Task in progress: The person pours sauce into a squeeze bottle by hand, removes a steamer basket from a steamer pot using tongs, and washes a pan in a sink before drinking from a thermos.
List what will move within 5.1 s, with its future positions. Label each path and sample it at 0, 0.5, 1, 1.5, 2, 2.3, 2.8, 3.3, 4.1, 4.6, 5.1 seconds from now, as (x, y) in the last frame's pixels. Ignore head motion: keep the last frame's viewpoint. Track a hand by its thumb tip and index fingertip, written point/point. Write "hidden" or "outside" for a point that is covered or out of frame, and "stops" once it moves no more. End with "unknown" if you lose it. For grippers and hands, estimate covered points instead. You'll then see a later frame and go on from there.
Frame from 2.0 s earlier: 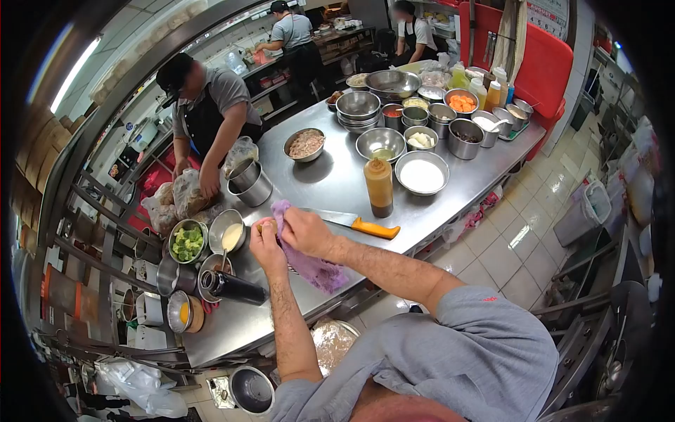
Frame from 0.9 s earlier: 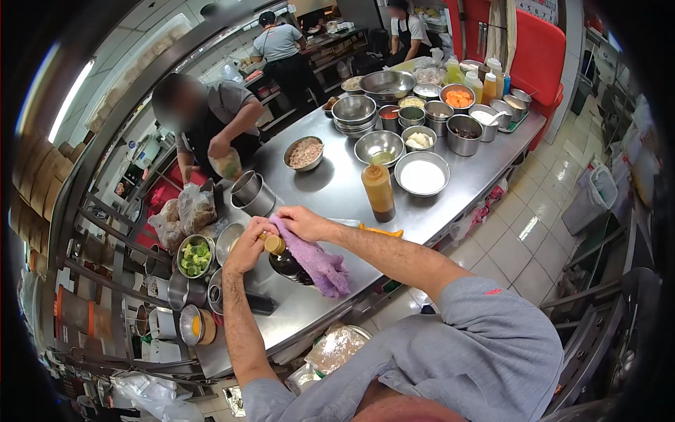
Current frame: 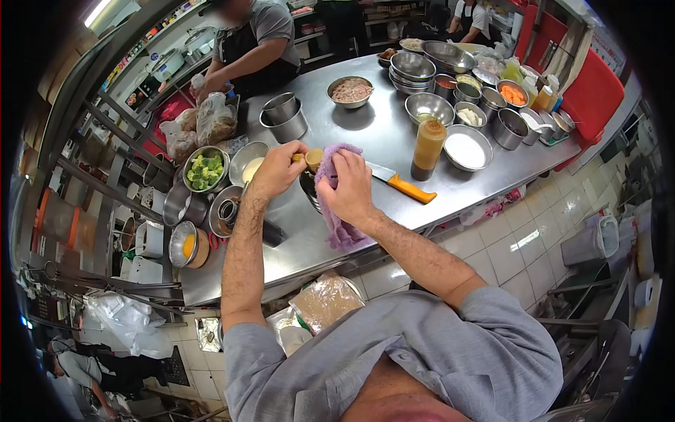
purple cloth: (337, 211) (325, 209) (326, 211) (330, 212) (358, 192) (370, 170) (355, 208) (361, 179) (381, 198) (361, 155) (366, 219)
large dark sauce bottle with gold cap: (312, 185) (302, 182) (299, 182) (300, 184) (341, 180) (341, 180) (328, 179) (324, 177) (338, 185) (329, 184) (320, 187)
small gold plastic seal strip: (298, 157) (285, 163) hidden hidden hidden hidden hidden hidden hidden hidden hidden
left hand: (303, 158)/(306, 154) (292, 160)/(293, 160) (287, 165)/(290, 170) (283, 170)/(284, 175) (289, 164)/(290, 169) (299, 171)/(292, 164) (311, 173)/(308, 155) (320, 184)/(290, 171) (353, 185)/(319, 173) (349, 180)/(317, 162) (341, 184)/(312, 163)
right hand: (324, 180)/(333, 153) (308, 173)/(318, 156) (304, 177)/(315, 148) (300, 179)/(307, 151) (351, 152)/(347, 146) (363, 138)/(354, 136) (345, 174)/(335, 175) (355, 131)/(345, 132) (347, 150)/(347, 156) (347, 170)/(348, 157) (337, 172)/(340, 159)

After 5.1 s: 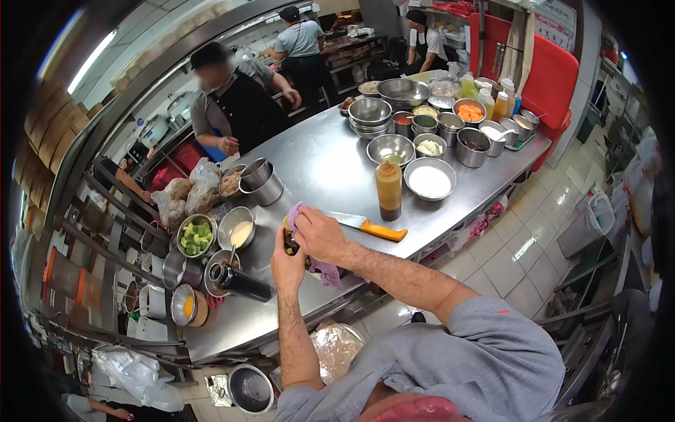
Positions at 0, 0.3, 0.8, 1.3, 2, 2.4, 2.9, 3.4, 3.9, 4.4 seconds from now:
purple cloth: (322, 268) (330, 259) (343, 233) (349, 249) (442, 238) (470, 137) (455, 181) (448, 185) stops
large dark sauce bottle with gold cap: (294, 244) (299, 243) (312, 245) (300, 244) stops
small gold plastic seal strip: hidden hidden (285, 248) (318, 249) (409, 247) (496, 237) (535, 201) (556, 179) (598, 192) hidden
left hand: (306, 240)/(280, 225) (308, 238)/(282, 224) (307, 235)/(281, 223) (329, 228)/(325, 222) (403, 239)/(399, 241) (504, 234)/(500, 237) (496, 186)/(494, 188) (558, 173)/(557, 176) (600, 188)/(599, 190) (617, 204)/(616, 206)
right hand: (298, 231)/(298, 219) (302, 221)/(306, 216) (320, 196)/(313, 194) (337, 227)/(340, 229) (477, 197)/(474, 198) (506, 135)/(504, 129) (500, 179)/(497, 176) (554, 182)/(552, 184) (599, 195)/(597, 196) (615, 206)/(614, 207)

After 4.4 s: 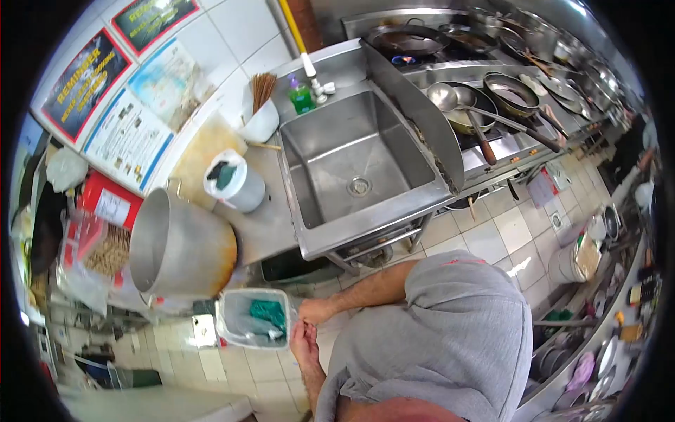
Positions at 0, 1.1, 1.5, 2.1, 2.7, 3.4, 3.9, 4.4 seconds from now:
left hand: (299, 323)/(299, 321) (372, 288)/(368, 287) (461, 221)/(456, 219) (492, 172)/(482, 177) (482, 172)/(480, 172) (488, 170)/(483, 170) (485, 173)/(480, 173) (483, 176)/(479, 174)
right hand: (307, 324)/(306, 323) (456, 290)/(456, 285) (535, 294)/(534, 291) (545, 286)/(544, 285) (567, 265)/(565, 265) (564, 266)/(561, 265) (564, 264)/(562, 263) (560, 269)/(558, 271)

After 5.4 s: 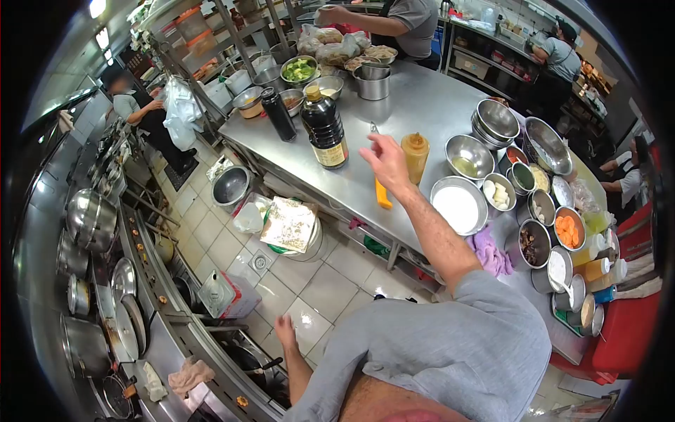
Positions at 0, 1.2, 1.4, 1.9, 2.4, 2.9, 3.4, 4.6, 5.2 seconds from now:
large dark sauce bottle with gold cap: (325, 129) (321, 130) (323, 132) (319, 134) (317, 134) (317, 134) (314, 128) stops
left hand: (288, 317)/(285, 317) (312, 111)/(312, 85) (316, 113)/(309, 90) (314, 117)/(301, 95) (299, 98)/(308, 86) (304, 98)/(312, 92) (310, 101)/(301, 85) (319, 106)/(309, 83) (317, 103)/(310, 84)
right hand: (365, 150)/(372, 136) (312, 102)/(313, 101) (319, 99)/(321, 101) (310, 95)/(313, 96) (303, 103)/(307, 97) (303, 101)/(303, 92) (308, 83)/(306, 80) (301, 96)/(309, 98) (298, 99)/(311, 97)

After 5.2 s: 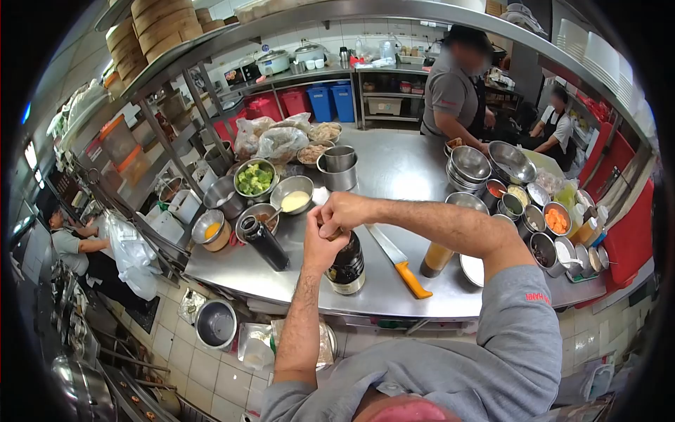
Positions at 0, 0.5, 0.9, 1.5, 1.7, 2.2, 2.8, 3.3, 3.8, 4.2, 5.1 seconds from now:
left hand: (347, 233)/(324, 209) (350, 236)/(327, 211) (350, 237)/(327, 211) (346, 238)/(328, 212) (345, 237)/(326, 211) (345, 240)/(323, 210) (480, 329)/(478, 318) (544, 370)/(548, 357) (596, 358)/(600, 351) (604, 360)/(604, 352) (597, 358)/(594, 347)
right hand: (326, 236)/(339, 228) (333, 245)/(331, 238) (330, 241)/(334, 232) (331, 226)/(353, 220) (338, 225)/(357, 216) (388, 273)/(399, 269) (498, 359)/(498, 359) (557, 381)/(558, 379) (580, 389)/(579, 388) (589, 385)/(587, 385) (561, 380)/(559, 378)

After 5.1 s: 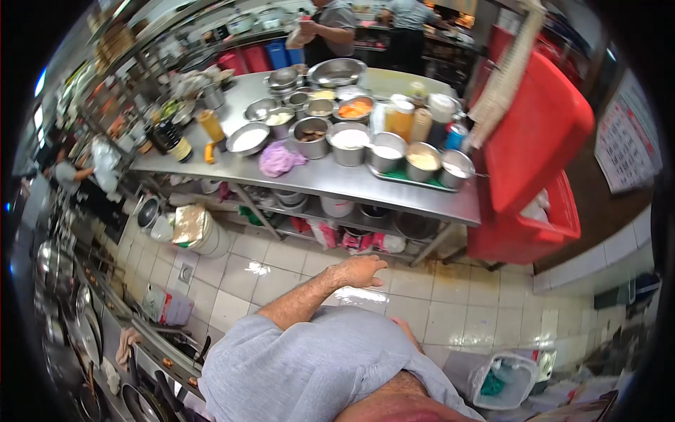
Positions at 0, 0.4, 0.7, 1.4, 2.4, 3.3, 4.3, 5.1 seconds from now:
amber squeeze bottle: (211, 127) (211, 127) (211, 127) (211, 127) (209, 131) (187, 135) (170, 166) (154, 163)
knife with orange handle: (209, 150) (209, 150) (209, 150) (209, 150) (209, 150) (209, 150) (209, 133) (183, 108)
left hand: (381, 285)/(384, 265) (251, 241)/(250, 228) (210, 236)/(207, 229) (177, 232)/(173, 233) (186, 148)/(184, 132) (181, 138)/(179, 123) (164, 160)/(162, 149) (151, 154)/(143, 150)
right hand: (390, 324)/(389, 320) (344, 232)/(349, 224) (233, 160)/(234, 148) (157, 129)/(157, 123) (194, 116)/(203, 114) (165, 126)/(168, 115) (208, 144)/(208, 140) (158, 119)/(158, 115)

